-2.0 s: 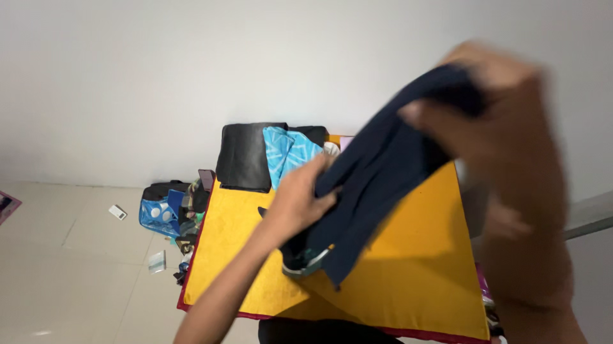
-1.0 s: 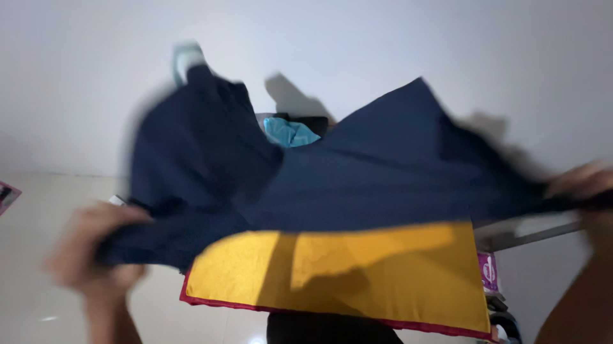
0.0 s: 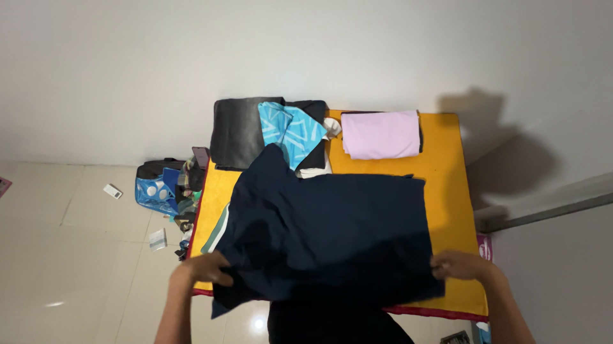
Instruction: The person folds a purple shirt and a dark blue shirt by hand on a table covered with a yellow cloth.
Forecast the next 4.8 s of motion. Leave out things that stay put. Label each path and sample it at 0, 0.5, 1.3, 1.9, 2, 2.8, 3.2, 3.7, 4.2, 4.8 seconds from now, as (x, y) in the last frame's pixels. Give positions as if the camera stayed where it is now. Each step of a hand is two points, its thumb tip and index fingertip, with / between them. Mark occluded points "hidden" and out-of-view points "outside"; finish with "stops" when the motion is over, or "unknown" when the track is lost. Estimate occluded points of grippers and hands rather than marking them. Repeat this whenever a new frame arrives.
dark blue polo shirt: (324, 234) (322, 212) (320, 224) (330, 208) (332, 188) (341, 179) (330, 203) (330, 219) (328, 204) (330, 202)
left hand: (228, 278)/(226, 266) (286, 227)/(288, 212) (316, 205)/(316, 195) (231, 224)/(231, 214) (232, 177)/(231, 165) (222, 255)/(223, 231) (237, 284)/(249, 273) (233, 283)/(239, 272) (236, 216)/(238, 222) (239, 221)/(234, 226)
right hand: (432, 268)/(437, 269) (409, 218)/(417, 203) (333, 198)/(321, 177) (425, 203)/(430, 202) (435, 164)/(441, 158) (479, 248)/(470, 227) (423, 286)/(417, 273) (439, 291)/(436, 277) (435, 229)/(437, 232) (435, 237)/(440, 239)

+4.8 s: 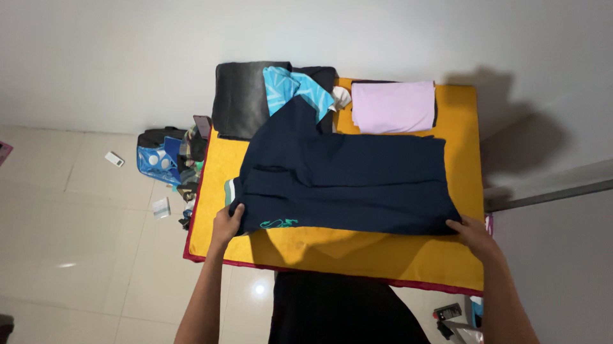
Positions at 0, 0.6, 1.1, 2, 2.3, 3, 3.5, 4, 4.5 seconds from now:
dark blue polo shirt: (337, 183) (339, 183) (336, 187) (335, 186) (335, 185) (343, 183) (358, 167) (364, 182) (368, 181)
left hand: (243, 202)/(238, 207) (238, 202)/(235, 207) (236, 213)/(240, 219) (235, 217)/(239, 224) (238, 218)/(241, 224) (225, 215)/(227, 219) (160, 145)/(172, 152) (183, 139)/(175, 132) (179, 136)/(193, 143)
right hand: (445, 220)/(449, 222) (442, 219)/(446, 221) (443, 221)/(448, 226) (439, 218)/(446, 218) (446, 219)/(450, 220) (500, 213)/(489, 221) (605, 159)/(606, 165) (608, 156)/(605, 157) outside

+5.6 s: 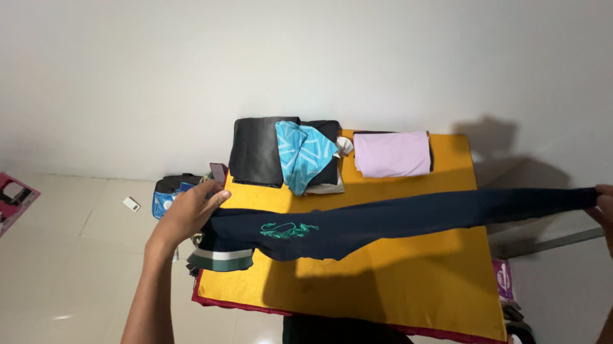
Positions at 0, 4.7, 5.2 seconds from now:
dark blue polo shirt: (364, 225) (394, 225) (380, 214)
left hand: (230, 193)/(222, 189) (250, 238)/(256, 231) (216, 210)/(216, 197)

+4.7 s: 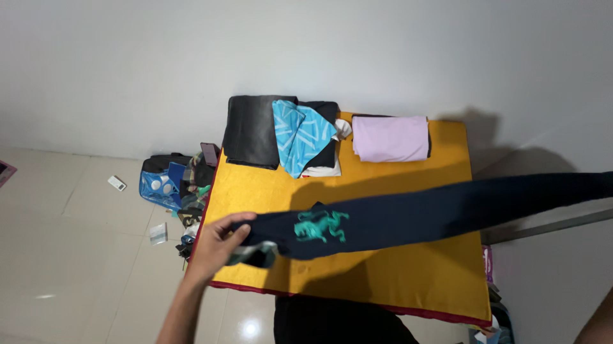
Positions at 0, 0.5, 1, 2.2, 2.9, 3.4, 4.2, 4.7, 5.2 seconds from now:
dark blue polo shirt: (393, 220) (379, 208) (376, 215) (340, 205) (332, 215) (335, 213) (334, 210) (334, 210) (335, 216)
left hand: (247, 229)/(254, 222) (214, 200)/(214, 187) (207, 203)/(210, 190) (210, 258)/(208, 252) (243, 272)/(241, 275) (319, 237)/(326, 230) (313, 233)/(311, 229) (328, 257)/(334, 238) (268, 241)/(264, 227)

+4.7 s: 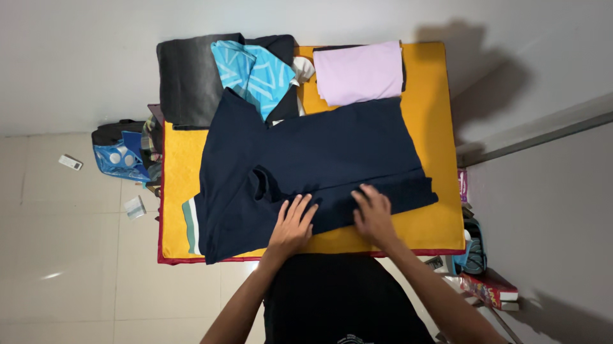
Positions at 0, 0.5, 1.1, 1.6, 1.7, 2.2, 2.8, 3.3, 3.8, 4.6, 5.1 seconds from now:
dark blue polo shirt: (308, 172) (311, 178) (310, 177) (309, 174) (309, 175) (309, 174) (308, 176) (311, 177) (310, 181) (321, 189) (327, 184)
left hand: (308, 225)/(311, 204) (239, 219)/(232, 204) (226, 208)/(220, 206) (253, 194)/(257, 177) (247, 191)/(245, 174) (243, 195)/(229, 186) (235, 195)/(226, 201) (288, 203)/(284, 189) (252, 204)/(236, 193) (247, 202)/(242, 191) (300, 187)/(298, 167)
right hand: (362, 208)/(362, 190) (418, 186)/(433, 168) (416, 184)/(429, 181) (415, 184)/(430, 178) (416, 185)/(430, 179) (417, 183)/(430, 178) (416, 183)/(430, 178) (414, 187)/(420, 169) (412, 174)/(427, 165) (418, 186)/(427, 177) (366, 178)/(365, 159)

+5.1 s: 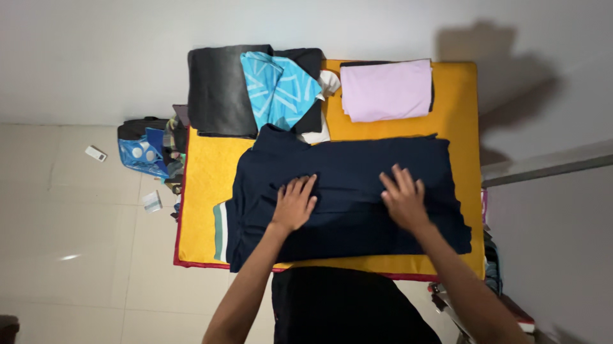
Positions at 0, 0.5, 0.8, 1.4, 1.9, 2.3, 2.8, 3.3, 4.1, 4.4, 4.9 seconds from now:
dark blue polo shirt: (343, 199) (334, 201) (331, 199) (336, 208) (337, 208) (339, 212) (338, 220) (342, 223) (341, 218) (339, 222) (335, 221)
left hand: (316, 200)/(315, 179) (332, 192)/(334, 179) (321, 173)/(319, 149) (305, 182)/(311, 161) (267, 145)/(272, 137) (253, 179)/(261, 164) (264, 253)/(272, 236) (262, 256)/(267, 243) (244, 208)/(237, 205) (310, 224)/(310, 212) (305, 220)/(309, 218)
right hand: (383, 195)/(383, 176) (413, 147)/(416, 138) (413, 137)/(415, 131) (400, 169)/(402, 147) (415, 146)/(413, 134) (434, 166)/(436, 153) (439, 212)/(442, 194) (288, 245)/(274, 233) (298, 252)/(292, 247) (386, 214)/(378, 203) (438, 206)/(434, 198)

